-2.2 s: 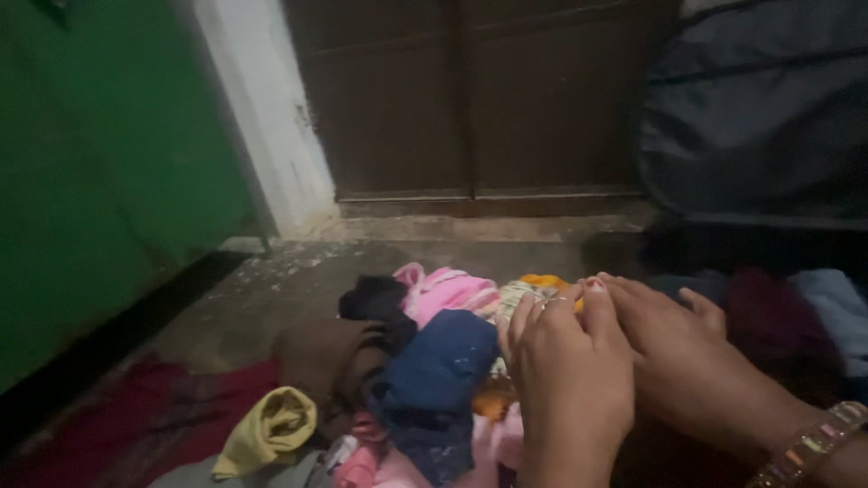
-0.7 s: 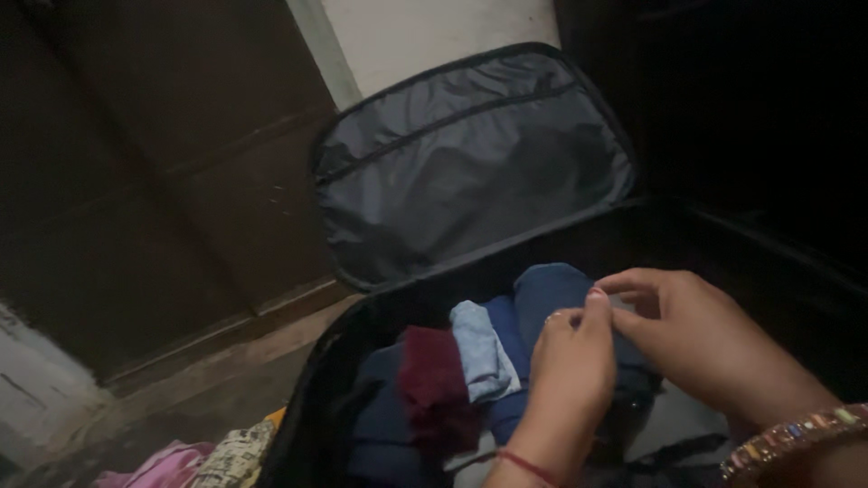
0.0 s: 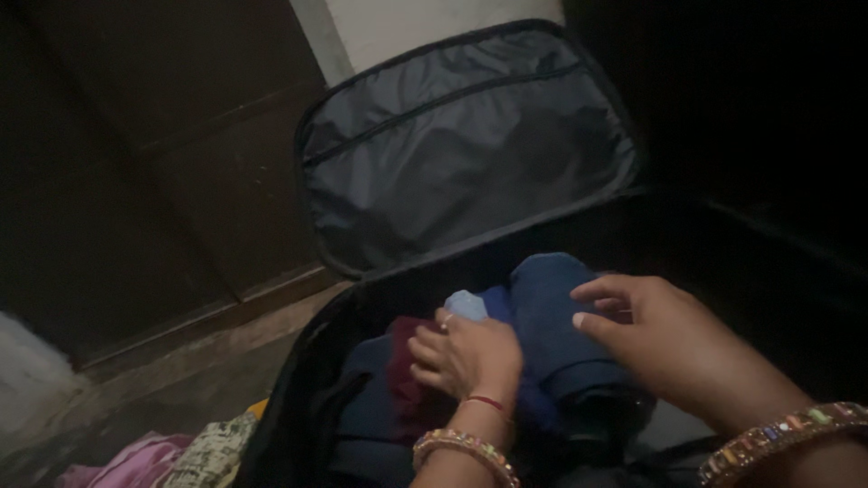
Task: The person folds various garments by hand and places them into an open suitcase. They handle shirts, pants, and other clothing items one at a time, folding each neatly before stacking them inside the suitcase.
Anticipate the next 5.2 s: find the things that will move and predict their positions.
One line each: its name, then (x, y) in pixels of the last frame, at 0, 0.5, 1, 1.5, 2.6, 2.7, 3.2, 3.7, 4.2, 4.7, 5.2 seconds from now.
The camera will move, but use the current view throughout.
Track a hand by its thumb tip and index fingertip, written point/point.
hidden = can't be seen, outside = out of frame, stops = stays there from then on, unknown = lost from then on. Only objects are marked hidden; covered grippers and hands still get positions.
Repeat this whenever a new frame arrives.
maroon folded garment: (410, 373) (425, 357) (432, 358) (412, 348) (359, 392) (349, 402) (168, 466) outside outside outside outside
left hand: (484, 320)/(435, 314) (451, 357)/(377, 372) (463, 352)/(405, 370) (425, 322)/(386, 349) (310, 372)/(343, 352) (295, 385)/(322, 388) (96, 485)/(145, 460) outside outside outside outside
right hand: (576, 325)/(580, 306) (560, 344)/(570, 325) (542, 352)/(555, 331) (532, 357)/(549, 334) (393, 384)/(434, 357) (387, 392)/(431, 365) (202, 453)/(274, 409) outside outside outside outside

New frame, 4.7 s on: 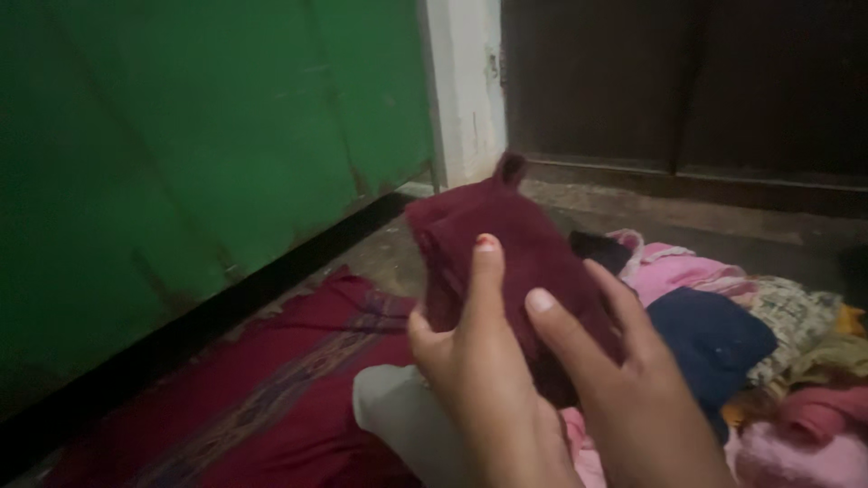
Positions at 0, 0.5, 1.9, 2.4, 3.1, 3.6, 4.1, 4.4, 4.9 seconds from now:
maroon folded garment: (505, 275) (395, 337) outside (323, 470) (323, 470) hidden hidden hidden hidden
left hand: (479, 241)/(446, 269) (367, 319)/(364, 327) (340, 487)/outside (352, 477)/(298, 473) (362, 440)/(298, 448) (385, 404)/(320, 396) (471, 355)/(417, 320) (568, 328)/(525, 280) (820, 284)/(786, 193)
right hand: (545, 310)/(565, 274) (501, 381)/(534, 321) outside/(364, 444) outside/(367, 448) (388, 472)/(390, 427) (416, 440)/(423, 393) (502, 398)/(499, 349) (606, 382)/(591, 327) outside

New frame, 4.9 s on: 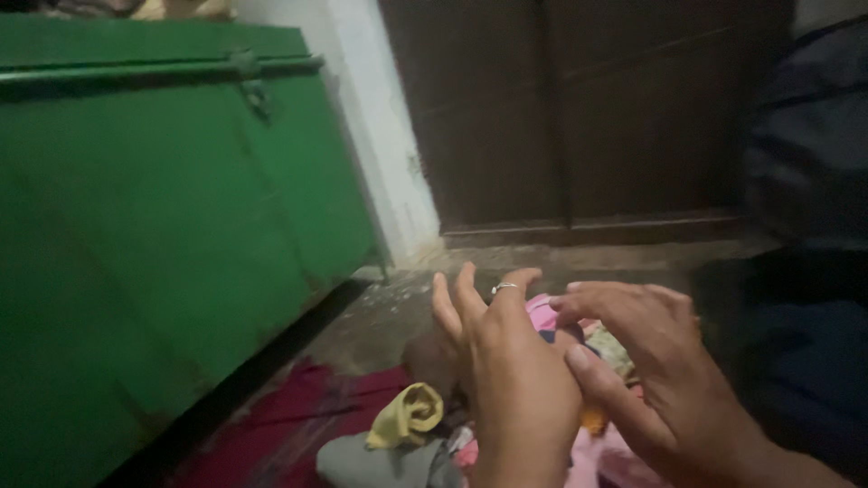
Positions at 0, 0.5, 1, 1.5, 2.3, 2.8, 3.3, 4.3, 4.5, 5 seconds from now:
left hand: (561, 326)/(529, 277) outside outside outside outside outside outside outside outside outside
right hand: (577, 355)/(568, 317) outside outside outside outside outside outside outside outside outside

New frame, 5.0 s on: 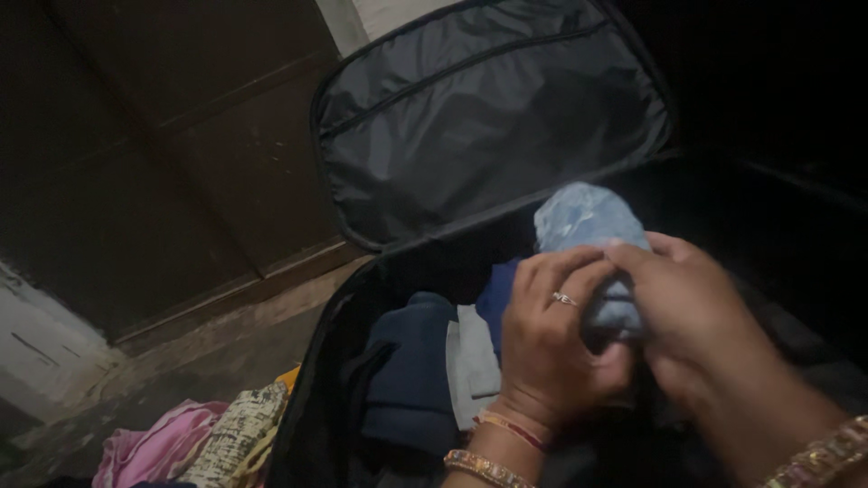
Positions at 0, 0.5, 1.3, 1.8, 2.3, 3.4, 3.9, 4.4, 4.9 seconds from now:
light blue rolled denim garment: (591, 255) (593, 249) (551, 252) (539, 244) (558, 216) (383, 308) (417, 306) (270, 327) (62, 443)
left hand: (614, 329)/(613, 261) (530, 287)/(540, 240) (560, 269)/(557, 253) (552, 257)/(546, 257) (570, 297)/(523, 255) (399, 416)/(397, 383) (373, 439)/(373, 408) (206, 479)/(209, 432) outside/(72, 470)
right hand: (616, 233)/(614, 238) (613, 251)/(616, 229) (562, 293)/(573, 293) (552, 276)/(550, 259) (574, 241)/(573, 236) (419, 385)/(416, 308) (445, 376)/(457, 300) (303, 398)/(316, 315) outside/(110, 416)

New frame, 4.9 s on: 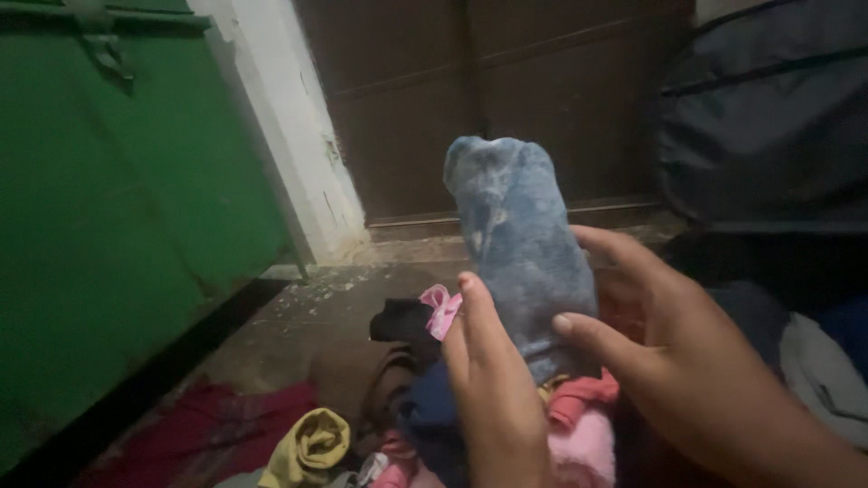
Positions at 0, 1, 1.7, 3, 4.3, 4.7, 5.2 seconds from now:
light blue rolled denim garment: (522, 255) (335, 289) (272, 337) (307, 361) (310, 383) (303, 386) (303, 386)
left hand: (458, 286)/(500, 281) (305, 298)/(344, 314) (261, 351)/(297, 344) (262, 383)/(264, 390) (299, 377)/(311, 368) (292, 377)/(319, 369) (268, 380)/(319, 368)
right hand: (553, 326)/(555, 250) (342, 367)/(339, 264) (292, 371)/(264, 310) (322, 391)/(312, 364) (321, 432)/(329, 413) (328, 444)/(306, 399) (349, 459)/(320, 392)

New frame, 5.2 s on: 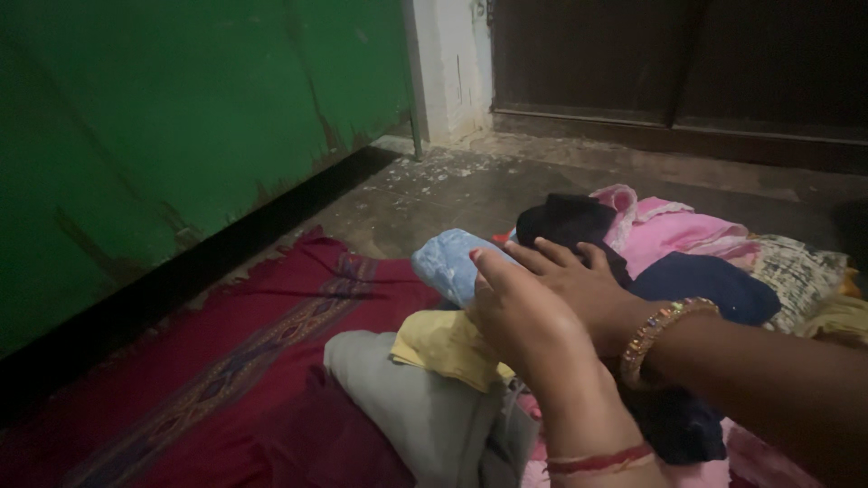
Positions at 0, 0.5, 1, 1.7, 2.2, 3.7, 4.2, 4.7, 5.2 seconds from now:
left hand: (470, 246)/(510, 251) (470, 228)/(524, 225) (565, 220)/(589, 241) (855, 211)/(815, 238) outside unknown
right hand: (516, 364)/(481, 281) (534, 311)/(509, 234) (625, 253)/(595, 200) (837, 290)/(788, 223) outside unknown

